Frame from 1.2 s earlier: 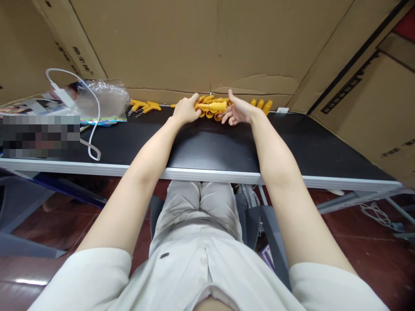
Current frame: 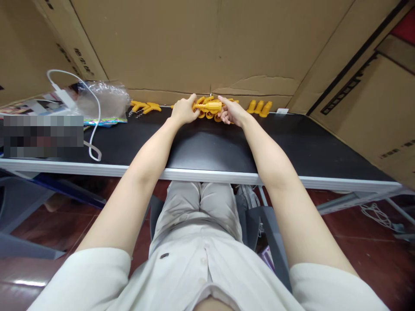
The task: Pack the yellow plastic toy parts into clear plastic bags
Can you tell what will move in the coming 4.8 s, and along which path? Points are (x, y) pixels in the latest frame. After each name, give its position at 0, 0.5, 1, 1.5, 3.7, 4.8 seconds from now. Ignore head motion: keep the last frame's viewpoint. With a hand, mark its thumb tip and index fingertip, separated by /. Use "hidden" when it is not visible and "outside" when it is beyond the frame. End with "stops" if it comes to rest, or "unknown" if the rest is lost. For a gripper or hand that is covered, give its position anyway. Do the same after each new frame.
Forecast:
left hand: (196, 113)/(197, 100) (197, 114)/(196, 101) (197, 114)/(197, 99) (196, 112)/(196, 96) (190, 122)/(192, 107) (168, 114)/(158, 103)
right hand: (216, 88)/(215, 109) (218, 88)/(214, 112) (215, 94)/(215, 108) (213, 89)/(215, 102) (260, 119)/(266, 110) (256, 119)/(259, 113)

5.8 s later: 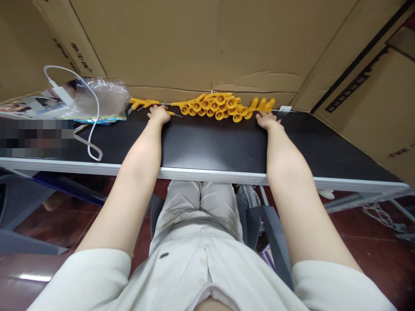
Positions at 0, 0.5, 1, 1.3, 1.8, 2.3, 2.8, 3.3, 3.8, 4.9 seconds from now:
yellow T-handle corkscrew: (168, 112) (171, 116) (171, 95) (179, 96) (192, 101) (198, 104) (199, 103) (199, 103) (204, 102) (203, 105)
yellow plastic sleeve: hidden hidden (262, 112) (263, 112) (235, 93) (226, 101) (223, 102) (225, 101) (220, 102) (220, 104)
left hand: (173, 116)/(166, 109) (182, 110)/(170, 112) (179, 101)/(173, 91) (181, 98)/(178, 92) (190, 107)/(192, 98) (192, 108)/(193, 100) (195, 109)/(197, 99) (195, 108)/(197, 100) (200, 108)/(203, 97) (198, 109)/(201, 102)
right hand: (256, 115)/(259, 111) (257, 116)/(258, 113) (259, 117)/(263, 109) (262, 118)/(268, 109) (233, 100)/(234, 88) (225, 110)/(224, 96) (221, 110)/(220, 96) (223, 110)/(222, 96) (216, 98)/(223, 102) (216, 108)/(221, 104)

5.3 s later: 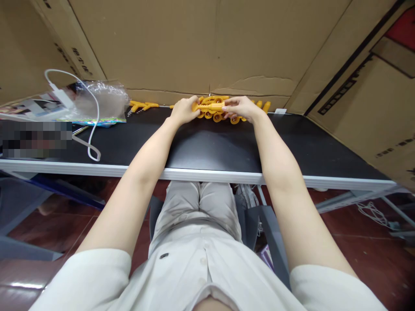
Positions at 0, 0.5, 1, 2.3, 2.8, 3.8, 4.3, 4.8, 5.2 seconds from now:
yellow T-handle corkscrew: (202, 107) (201, 107) (201, 106) (201, 106) (201, 106) (211, 84) (217, 95) hidden hidden
yellow plastic sleeve: (217, 107) (216, 107) (217, 106) (216, 106) (216, 105) (216, 94) hidden hidden hidden
left hand: (197, 111)/(199, 104) (198, 112)/(198, 103) (198, 112)/(198, 103) (199, 112)/(200, 102) (199, 112)/(200, 100) (193, 123)/(200, 106) stops
right hand: (216, 110)/(220, 105) (217, 100)/(221, 110) (218, 92)/(219, 112) (214, 110)/(221, 106) (214, 106)/(221, 104) (219, 102)/(210, 89) (209, 110)/(202, 95) (245, 93)/(247, 77) (249, 116)/(248, 111)

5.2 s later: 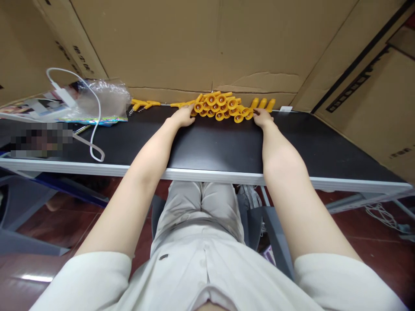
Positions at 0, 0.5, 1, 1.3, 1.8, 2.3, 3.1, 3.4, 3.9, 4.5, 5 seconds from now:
yellow T-handle corkscrew: hidden hidden hidden hidden hidden hidden (148, 102) (156, 103) (172, 110) (175, 104) (184, 103)
yellow plastic sleeve: (255, 104) (255, 104) (255, 105) hidden hidden hidden (262, 109) (262, 109) (262, 107) (262, 104) (238, 84)
left hand: (195, 123)/(200, 104) (194, 119)/(196, 102) (158, 114)/(145, 108) (161, 112)/(142, 105) (155, 113)/(145, 108) (156, 117)/(150, 111) (153, 97)/(146, 101) (154, 91)/(153, 94) (173, 112)/(169, 107) (176, 112)/(174, 112) (181, 109)/(181, 101)
right hand: (253, 114)/(251, 109) (251, 110)/(251, 106) (255, 116)/(250, 111) (257, 119)/(253, 113) (258, 119)/(252, 113) (257, 118)/(253, 113) (257, 117)/(256, 112) (258, 118)/(260, 111) (258, 115)/(261, 106) (259, 112)/(261, 104) (234, 97)/(236, 83)

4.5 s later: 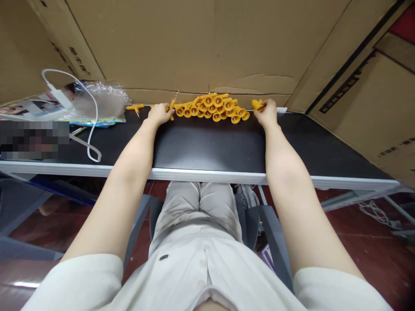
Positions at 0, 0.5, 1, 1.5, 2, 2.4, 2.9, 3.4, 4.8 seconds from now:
yellow T-handle corkscrew: (172, 105) (181, 104) (185, 107) (193, 108) (193, 107) (195, 107) stops
yellow plastic sleeve: (257, 105) (233, 85) (215, 106) (211, 108) (209, 106) (212, 107) (215, 103) stops
left hand: (173, 113)/(172, 112) (178, 110)/(179, 102) (182, 112)/(184, 106) (188, 113)/(191, 107) (188, 111)/(191, 106) (190, 111)/(192, 105) (192, 109)/(194, 103) (195, 111)/(195, 102) (197, 111)/(195, 104)
right hand: (255, 112)/(257, 105) (231, 98)/(232, 84) (217, 115)/(218, 104) (208, 112)/(215, 105) (207, 106)/(214, 105) (213, 95)/(215, 111) (214, 92)/(217, 108) (222, 83)/(220, 115) (216, 89)/(217, 109)

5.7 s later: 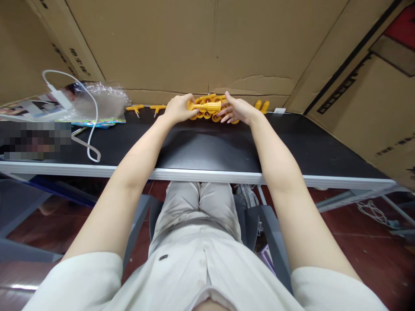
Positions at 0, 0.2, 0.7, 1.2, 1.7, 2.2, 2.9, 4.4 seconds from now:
yellow T-handle corkscrew: (197, 106) (197, 107) (197, 107) (197, 105) (193, 88) hidden hidden hidden
yellow plastic sleeve: (214, 106) (214, 107) (214, 107) (214, 104) (205, 94) hidden hidden hidden
yellow T-handle corkscrew: (158, 108) (158, 108) (158, 108) (158, 108) (156, 108) (154, 108) hidden (165, 116)
left hand: (195, 112)/(195, 104) (195, 112)/(193, 104) (196, 112)/(194, 104) (197, 114)/(196, 101) (166, 113)/(161, 102) (167, 124)/(163, 114) (164, 119)/(158, 110) (165, 122)/(167, 116)
right hand: (219, 88)/(218, 107) (221, 96)/(220, 99) (213, 105)/(219, 105) (212, 99)/(221, 101) (194, 99)/(198, 90) (193, 107)/(190, 106) (268, 101)/(265, 92) (258, 109)/(262, 105)

